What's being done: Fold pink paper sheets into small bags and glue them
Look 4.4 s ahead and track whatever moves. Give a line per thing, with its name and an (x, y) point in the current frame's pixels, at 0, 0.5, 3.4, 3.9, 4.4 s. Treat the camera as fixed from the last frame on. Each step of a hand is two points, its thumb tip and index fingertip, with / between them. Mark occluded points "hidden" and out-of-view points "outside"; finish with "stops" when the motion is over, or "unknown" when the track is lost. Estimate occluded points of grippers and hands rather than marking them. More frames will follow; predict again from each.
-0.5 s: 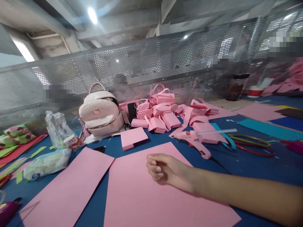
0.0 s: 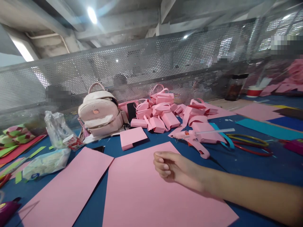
partly folded pink paper bag: (133, 137) (133, 137) (153, 157) (153, 157) (140, 147)
right hand: (153, 156)/(166, 161) (151, 161)/(166, 167) (151, 156)/(149, 161) (150, 156)/(154, 166) (149, 154)/(141, 158)

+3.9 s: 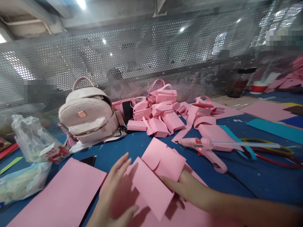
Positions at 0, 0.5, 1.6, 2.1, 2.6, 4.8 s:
partly folded pink paper bag: (157, 177) (141, 172) (144, 177) (146, 186) (144, 171) (154, 182)
left hand: (140, 205)/(133, 164) (127, 196)/(133, 173) (126, 176)/(124, 157) (129, 192)/(131, 159) (121, 178)/(148, 178) unknown
right hand: (153, 177)/(159, 190) (158, 199)/(142, 191) (161, 179)/(151, 171) (163, 179)/(151, 184) (163, 168)/(160, 149) (172, 192)/(169, 193)

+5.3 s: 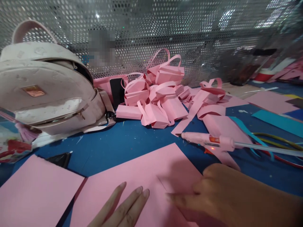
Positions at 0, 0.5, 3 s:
partly folded pink paper bag: (156, 207) (159, 214) (152, 208)

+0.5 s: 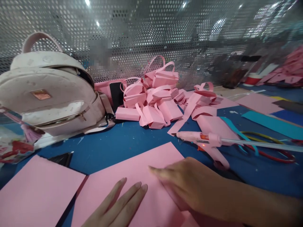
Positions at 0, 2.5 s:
partly folded pink paper bag: (155, 203) (149, 198)
right hand: (171, 182)/(148, 170) (155, 181)/(149, 182)

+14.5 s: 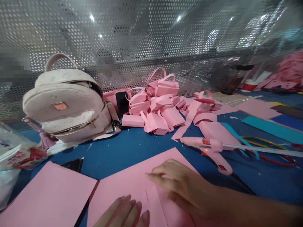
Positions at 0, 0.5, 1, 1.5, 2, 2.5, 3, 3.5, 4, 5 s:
partly folded pink paper bag: (151, 207) (156, 198) (159, 206) outside outside outside (162, 222) (162, 213) (163, 222) (165, 225)
right hand: (164, 194)/(145, 180) (173, 181)/(177, 187) (174, 188)/(176, 190) (175, 199)/(185, 197) (187, 204)/(193, 213) (179, 217)/(185, 212) (168, 202)/(168, 189) (168, 194)/(165, 179) (167, 206)/(165, 186) (175, 208)/(166, 207)

